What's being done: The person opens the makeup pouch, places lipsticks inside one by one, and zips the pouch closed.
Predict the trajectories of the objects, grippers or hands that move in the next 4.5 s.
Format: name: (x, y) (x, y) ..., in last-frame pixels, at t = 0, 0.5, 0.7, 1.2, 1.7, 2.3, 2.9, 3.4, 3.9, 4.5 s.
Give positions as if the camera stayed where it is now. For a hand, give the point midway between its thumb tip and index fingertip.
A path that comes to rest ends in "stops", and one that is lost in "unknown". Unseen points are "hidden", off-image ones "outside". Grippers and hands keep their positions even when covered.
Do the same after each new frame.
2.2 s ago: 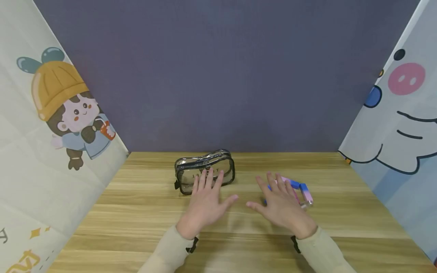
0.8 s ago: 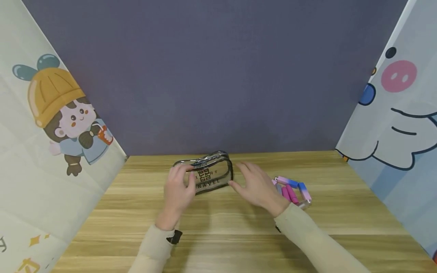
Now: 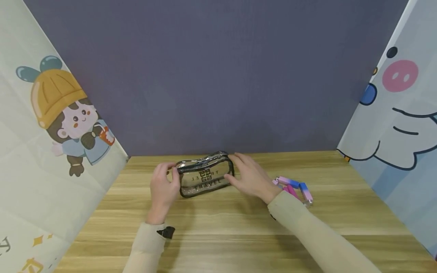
clear makeup pouch with black trim: (205, 175) (205, 175) (205, 175) (205, 175) (204, 175) (205, 175) (206, 177) (208, 178) (213, 181) (218, 185)
left hand: (176, 168) (173, 170) (173, 172) (174, 174) (175, 176) (176, 178) (178, 181) (178, 187) (183, 193) (186, 194)
right hand: (229, 166) (223, 161) (223, 159) (220, 156) (218, 158) (220, 158) (223, 161) (224, 163) (230, 165) (236, 169)

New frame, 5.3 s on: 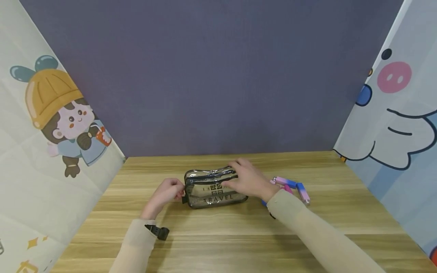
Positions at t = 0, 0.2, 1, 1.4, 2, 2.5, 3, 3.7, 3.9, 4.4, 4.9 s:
left hand: (183, 191) (183, 190) (183, 188) (184, 188) (184, 185) (182, 183) (182, 182) (183, 177) (184, 177) (188, 176) (193, 176)

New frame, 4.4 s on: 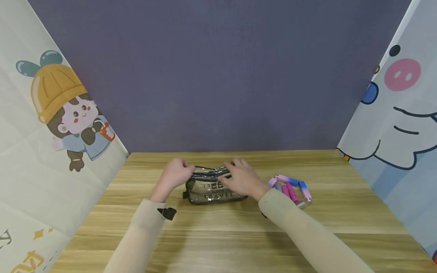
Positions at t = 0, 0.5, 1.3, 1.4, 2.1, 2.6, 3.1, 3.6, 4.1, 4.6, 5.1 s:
left hand: (190, 172) (195, 172) (203, 173) (203, 173) (211, 173) (214, 174) (214, 174) (213, 174) (211, 171) (211, 171) (207, 172)

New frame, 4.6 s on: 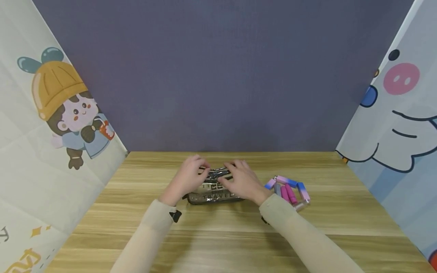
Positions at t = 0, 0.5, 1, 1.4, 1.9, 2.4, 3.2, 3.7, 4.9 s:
right hand: (223, 171) (223, 171) (219, 170) (218, 174) (219, 179) (221, 181) (222, 176) (224, 174) (230, 172)

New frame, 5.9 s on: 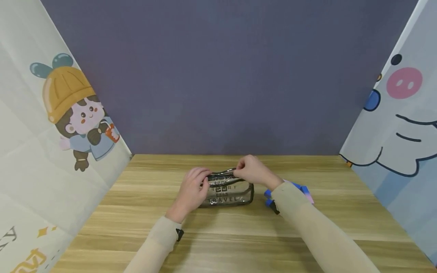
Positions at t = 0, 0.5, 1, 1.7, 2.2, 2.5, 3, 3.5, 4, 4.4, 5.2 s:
right hand: (239, 176) (243, 176) (246, 176) (253, 175) (255, 176) (256, 177) (259, 180) (261, 183) (261, 189) (260, 191) (261, 193)

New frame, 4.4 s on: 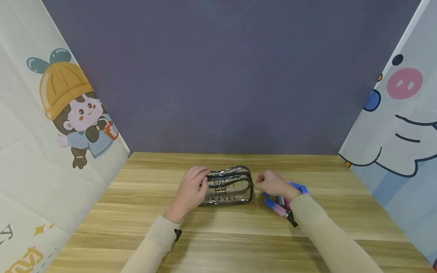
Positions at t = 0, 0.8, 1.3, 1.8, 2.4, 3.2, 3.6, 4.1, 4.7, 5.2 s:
blue and pink gradient lipstick: (275, 207) (275, 207) (275, 207) (275, 207) (275, 207) (275, 207) (274, 207) (272, 207) (269, 208) (267, 200)
right hand: (260, 190) (261, 192) (260, 192) (260, 192) (270, 198) (274, 208) (274, 206) (272, 208) (267, 209) (264, 199)

